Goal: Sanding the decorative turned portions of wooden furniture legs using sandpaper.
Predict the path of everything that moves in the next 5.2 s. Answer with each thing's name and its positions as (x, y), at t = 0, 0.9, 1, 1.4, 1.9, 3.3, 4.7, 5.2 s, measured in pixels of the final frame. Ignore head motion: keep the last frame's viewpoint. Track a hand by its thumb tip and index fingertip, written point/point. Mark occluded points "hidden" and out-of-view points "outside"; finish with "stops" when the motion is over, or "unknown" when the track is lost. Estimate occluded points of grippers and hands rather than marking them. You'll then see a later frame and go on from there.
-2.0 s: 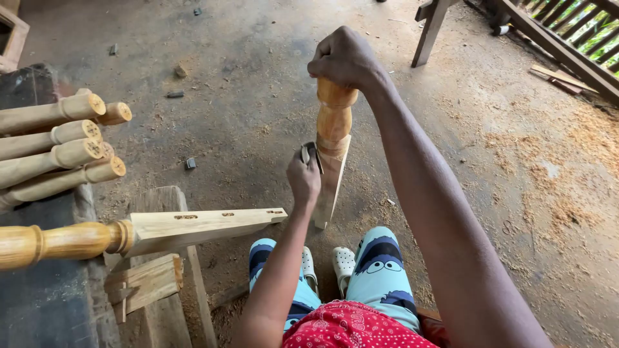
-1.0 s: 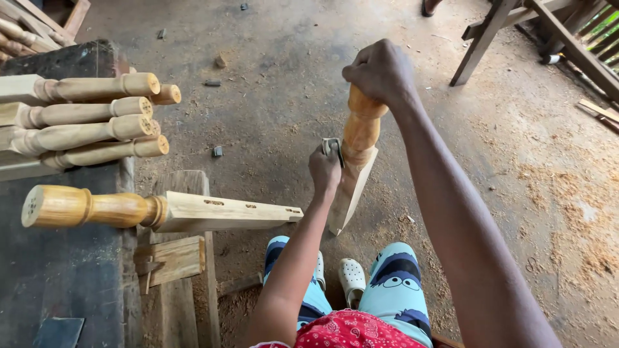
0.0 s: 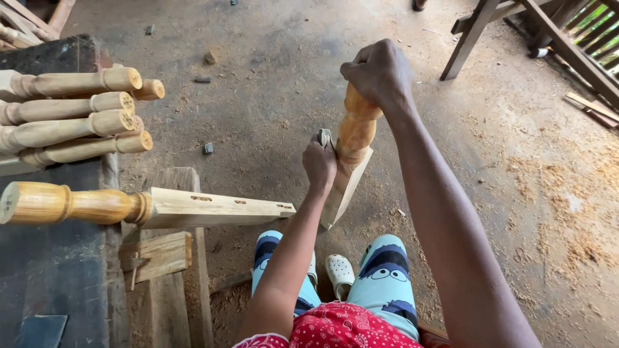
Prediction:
folded sandpaper: (325, 138) (327, 140) (326, 146) (321, 160) (327, 186) (325, 129) (330, 137) (332, 143)
left hand: (326, 142)/(326, 145) (328, 140)/(328, 146) (329, 146)/(331, 152) (322, 157)/(324, 155) (330, 182)/(335, 187) (325, 135)/(327, 141) (331, 139)/(331, 147) (332, 143)/(330, 146)
right hand: (346, 72)/(352, 75) (350, 75)/(353, 78) (350, 74)/(353, 78) (357, 71)/(363, 77) (358, 93)/(349, 83) (345, 64)/(354, 74) (352, 64)/(355, 70) (357, 63)/(356, 72)

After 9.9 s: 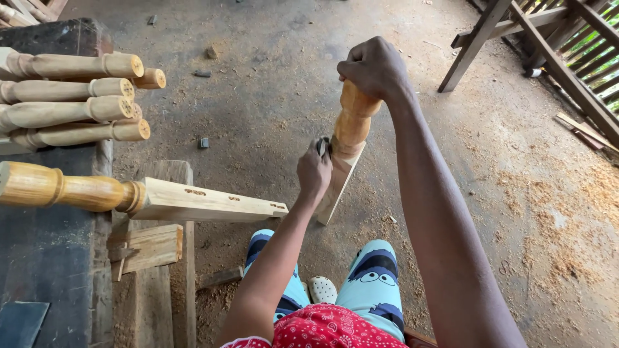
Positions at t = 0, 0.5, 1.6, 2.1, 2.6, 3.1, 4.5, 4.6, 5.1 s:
folded sandpaper: (323, 146) (323, 150) (325, 134) (325, 136) (315, 160) (320, 147) (319, 144) (317, 135) (319, 132)
left hand: (326, 147)/(323, 147) (325, 147)/(322, 147) (326, 137)/(325, 141) (324, 139)/(321, 139) (317, 157)/(319, 162) (321, 144)/(323, 146) (319, 138)/(326, 141) (317, 132)/(322, 136) (319, 130)/(325, 138)

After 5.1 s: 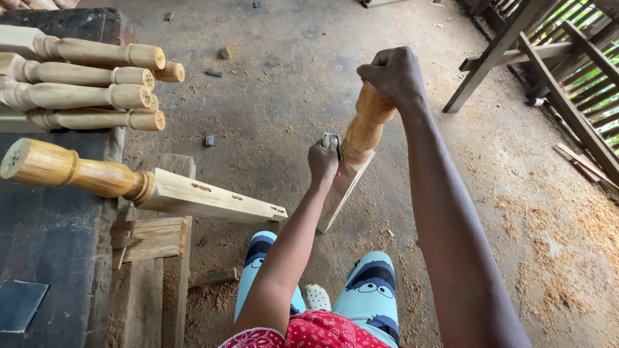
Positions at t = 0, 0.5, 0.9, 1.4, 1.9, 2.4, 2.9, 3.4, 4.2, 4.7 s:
turned wooden furniture leg: (359, 151) (358, 151) (358, 153) (359, 153) (359, 154) (359, 157) (356, 158) (360, 159) (381, 170) (382, 171)
folded sandpaper: (332, 142) (330, 148) (330, 146) (330, 150) (315, 143) (336, 142) (334, 144) (339, 143) (362, 154) (361, 153)
left hand: (333, 140)/(337, 148) (332, 145)/(337, 148) (331, 143)/(335, 148) (334, 147)/(337, 148) (318, 139)/(320, 148) (336, 141)/(334, 146) (332, 151)/(326, 149) (340, 146)/(339, 153) (358, 158)/(352, 162) (357, 157)/(357, 162)
right hand: (360, 71)/(368, 78) (359, 71)/(367, 78) (358, 73)/(367, 80) (360, 71)/(367, 78) (360, 74)/(368, 81) (361, 77)/(369, 83) (360, 76)/(368, 82) (366, 81)/(373, 87) (399, 101)/(406, 107) (401, 102)/(408, 107)

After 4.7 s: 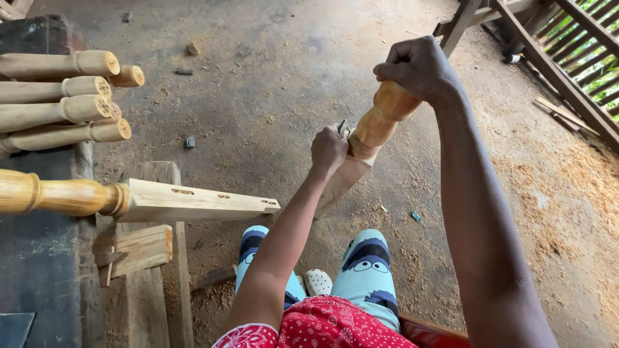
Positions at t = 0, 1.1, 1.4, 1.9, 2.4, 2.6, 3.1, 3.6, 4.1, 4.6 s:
turned wooden furniture leg: (366, 144) (340, 149) (331, 147) (330, 149) (335, 148) (337, 137) (339, 140) stops
folded sandpaper: (343, 130) (321, 147) (312, 135) (308, 141) (310, 145) (312, 144) (314, 135) stops
left hand: (339, 134)/(340, 140) (321, 147)/(318, 151) (310, 138)/(311, 141) (308, 147)/(309, 150) (314, 147)/(315, 150) (317, 142)/(316, 145) (316, 134)/(317, 139) stops
right hand: (377, 70)/(384, 75) (339, 73)/(346, 78) (324, 69)/(334, 74) (318, 73)/(329, 76) (323, 67)/(333, 70) (329, 53)/(337, 58) (343, 48)/(353, 55) (339, 49)/(348, 57) stops

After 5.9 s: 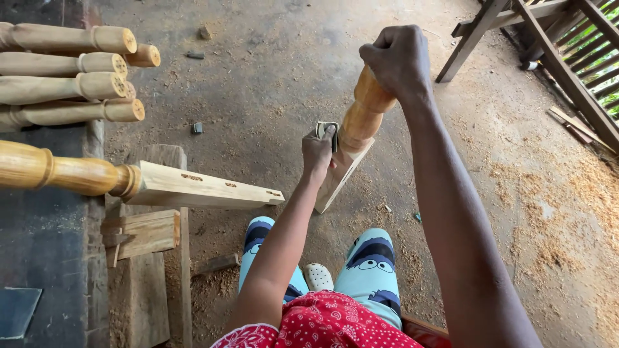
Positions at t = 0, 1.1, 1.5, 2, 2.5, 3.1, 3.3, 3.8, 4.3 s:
turned wooden furniture leg: (355, 138) (353, 138) (356, 137) (358, 136) (360, 133) (356, 132) (359, 131) (368, 135) (368, 136)
folded sandpaper: (328, 132) (322, 132) (328, 126) (329, 118) (332, 118) (324, 130) (324, 118) (329, 121) (329, 123)
left hand: (329, 128)/(334, 135) (324, 126)/(328, 131) (330, 124)/(327, 132) (331, 122)/(325, 131) (332, 121)/(324, 125) (330, 128)/(324, 128) (324, 123)/(321, 129) (333, 126)/(321, 131) (324, 130)/(322, 136)

